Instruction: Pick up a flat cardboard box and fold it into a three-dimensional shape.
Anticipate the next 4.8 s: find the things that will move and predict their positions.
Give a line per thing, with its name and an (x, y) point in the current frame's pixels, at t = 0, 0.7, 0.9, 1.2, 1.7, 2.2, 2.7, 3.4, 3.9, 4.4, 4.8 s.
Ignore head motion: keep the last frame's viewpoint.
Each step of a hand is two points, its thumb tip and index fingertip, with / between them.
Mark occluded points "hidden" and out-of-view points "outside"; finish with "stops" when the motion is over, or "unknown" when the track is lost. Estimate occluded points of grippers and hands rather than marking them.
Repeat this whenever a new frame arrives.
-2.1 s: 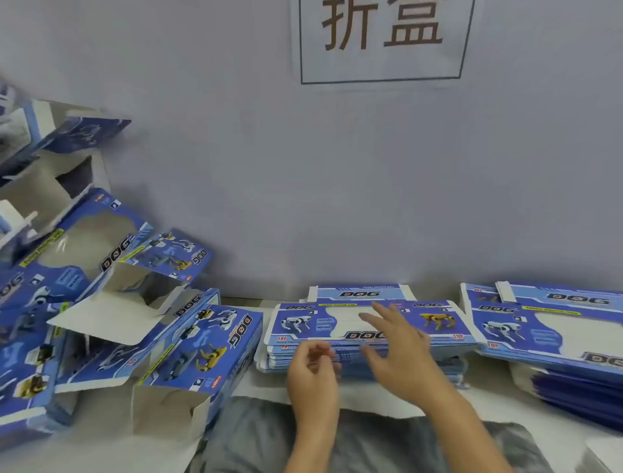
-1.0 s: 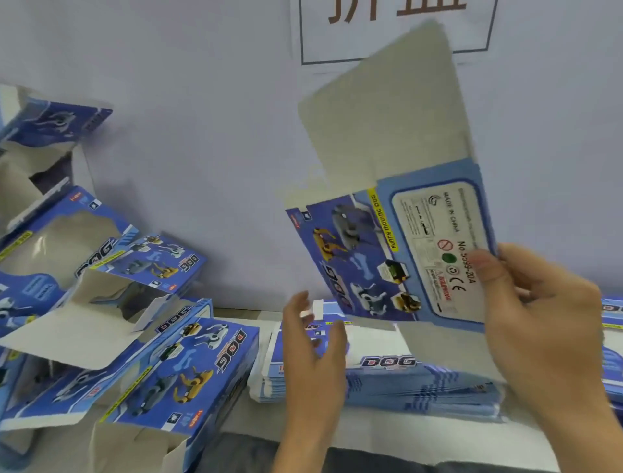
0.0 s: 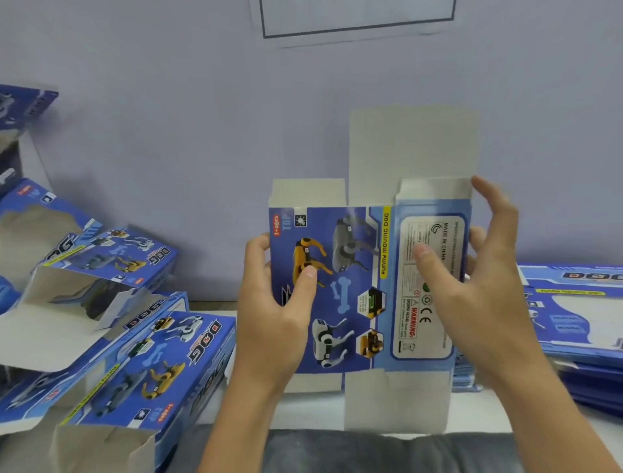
blue robot dog cardboard box: (372, 288) (367, 295) (365, 295) (367, 298) (362, 304) (351, 303) (357, 300) (347, 296) (358, 309) (320, 289) (345, 298)
left hand: (310, 260)/(299, 246) (327, 262)/(306, 249) (322, 261)/(309, 249) (320, 265)/(313, 243) (376, 280)/(343, 223) (337, 241)/(326, 240) (325, 248)/(301, 223) (272, 238)/(273, 231) (390, 281)/(349, 230) (327, 229)/(277, 214) (301, 225)/(325, 211)
right hand: (418, 243)/(468, 180) (439, 237)/(439, 220) (440, 236)/(436, 225) (419, 240)/(450, 173) (445, 201)/(432, 231) (416, 224)/(419, 242) (437, 222)/(440, 190) (424, 244)/(435, 220) (392, 257)/(393, 198) (341, 272)/(363, 201) (355, 289)/(367, 236)

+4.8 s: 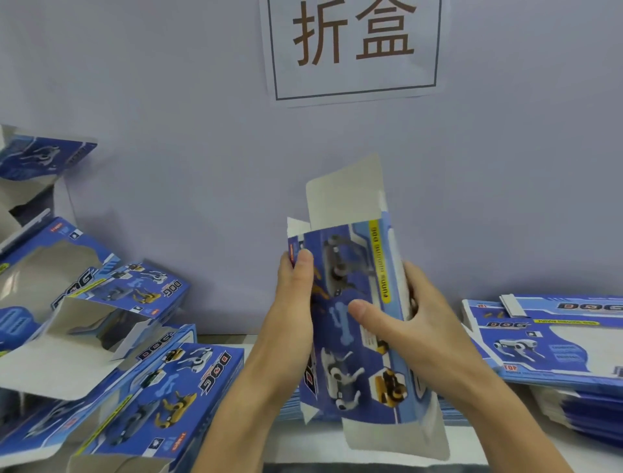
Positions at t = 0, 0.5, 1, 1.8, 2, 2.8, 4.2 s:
blue robot dog cardboard box: (352, 322) (358, 327) (361, 344) (355, 350) (365, 354) (366, 360) (384, 304)
left hand: (314, 257)/(332, 245) (354, 288)/(325, 250) (345, 290)/(328, 247) (329, 257)/(320, 230) (346, 260)/(351, 263) (331, 269)/(326, 211) (266, 231)/(294, 232)
right hand: (361, 312)/(369, 267) (383, 300)/(376, 258) (399, 284)/(424, 234) (402, 269)/(400, 220) (412, 262)/(417, 215) (422, 274)/(410, 236) (460, 232)/(470, 200)

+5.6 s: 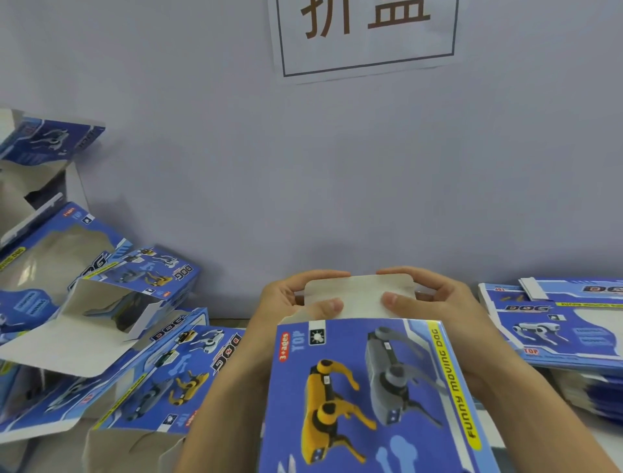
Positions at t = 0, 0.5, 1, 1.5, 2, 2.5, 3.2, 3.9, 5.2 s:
blue robot dog cardboard box: (370, 419) (359, 396) (371, 304) (359, 304) (371, 328) (367, 338) (363, 332) (357, 335) (356, 331)
left hand: (340, 305)/(345, 281) (296, 275)/(294, 259) (306, 191)/(328, 226) (307, 242)/(332, 198) (339, 215)/(338, 239) (322, 238)/(316, 183) (331, 221)/(330, 220) (313, 233)/(329, 240) (342, 260)/(330, 252)
right hand: (382, 299)/(378, 282) (360, 283)/(343, 259) (445, 217)/(414, 198) (456, 204)/(418, 176) (436, 226)/(393, 223) (417, 247)/(398, 200) (399, 229)/(390, 217) (402, 240)/(392, 237) (392, 252)/(393, 252)

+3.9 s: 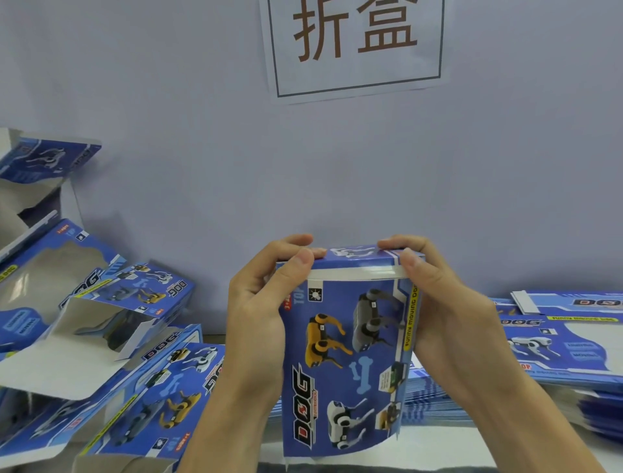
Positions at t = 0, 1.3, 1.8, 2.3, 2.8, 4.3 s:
blue robot dog cardboard box: (348, 356) (346, 352) (271, 284) (306, 254) (337, 383) (356, 399)
left hand: (304, 254)/(319, 261) (332, 282)/(321, 273) (186, 244)/(183, 254) (235, 265)/(250, 277) (326, 260)/(303, 246) (306, 302)/(307, 284)
right hand: (391, 259)/(382, 257) (381, 273)/(382, 272) (350, 273)/(350, 265) (351, 274)/(350, 267) (358, 330)/(344, 293) (376, 301)/(362, 292)

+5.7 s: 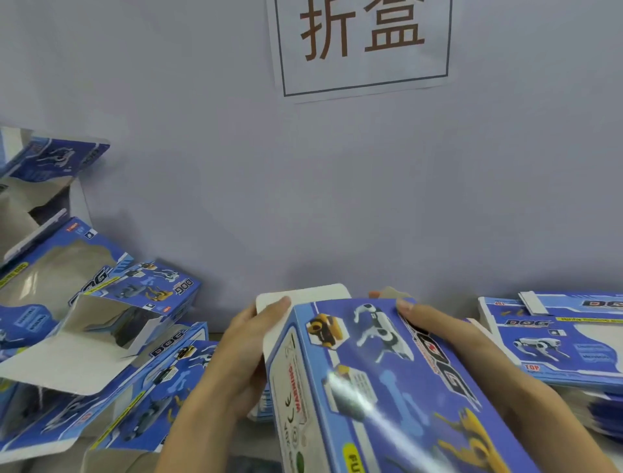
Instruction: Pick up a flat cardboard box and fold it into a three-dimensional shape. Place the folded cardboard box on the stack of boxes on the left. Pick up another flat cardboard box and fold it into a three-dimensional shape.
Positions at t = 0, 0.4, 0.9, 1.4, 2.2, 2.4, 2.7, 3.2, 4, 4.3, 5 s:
blue robot dog cardboard box: (394, 400) (396, 425) (395, 426) (401, 431) (411, 413) (403, 403) (369, 368) (379, 353) (457, 344) outside outside
blue robot dog cardboard box: (467, 341) (467, 341) (467, 341) (467, 341) (467, 341) (467, 341) (467, 341) (467, 341) (467, 341) (467, 341) (377, 347)
left hand: (294, 301)/(304, 306) (325, 322)/(330, 323) (334, 318)/(330, 298) (336, 309)/(337, 294) (326, 279)/(343, 278) (376, 304)/(367, 285) (333, 272)/(322, 247) (357, 283)/(335, 243) (354, 278)/(362, 274) (311, 161)/(291, 159) (348, 362)/(338, 340)
right hand: (408, 300)/(380, 303) (379, 317)/(371, 323) (383, 323)/(372, 301) (387, 311)/(372, 290) (424, 290)/(421, 275) (449, 269)/(452, 258) (433, 249)/(386, 248) (411, 268)/(403, 248) (442, 312)/(417, 303) (410, 324)/(396, 312) (381, 352)/(370, 344)

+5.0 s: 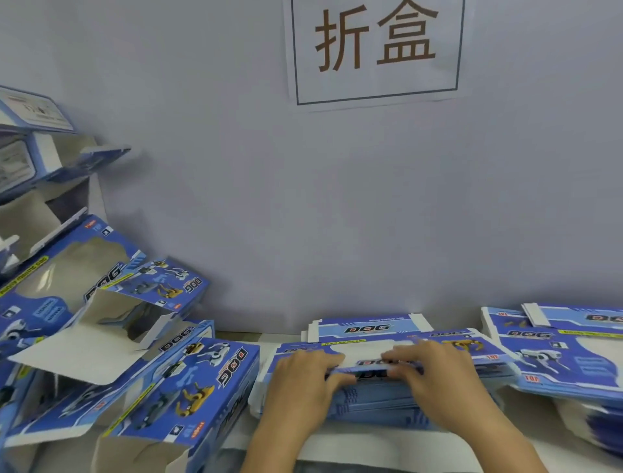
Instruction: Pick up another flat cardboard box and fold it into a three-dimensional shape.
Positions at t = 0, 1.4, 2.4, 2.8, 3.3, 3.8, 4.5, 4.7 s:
blue robot dog cardboard box: (380, 351) (367, 304) (343, 324) (334, 336) (334, 339) (356, 348) (359, 351) (367, 344)
left hand: (351, 365)/(341, 343) (344, 321)/(344, 306) (341, 246)/(325, 269) (284, 246)/(296, 272) (294, 239)/(318, 256) (300, 249)/(316, 218) (312, 261)/(332, 270) (325, 258)/(360, 269)
right hand: (384, 357)/(373, 348) (399, 290)/(420, 222) (407, 293)/(371, 291) (362, 293)/(369, 282) (383, 282)/(435, 214) (362, 311)/(438, 211) (377, 320)/(399, 235) (380, 315)/(406, 243)

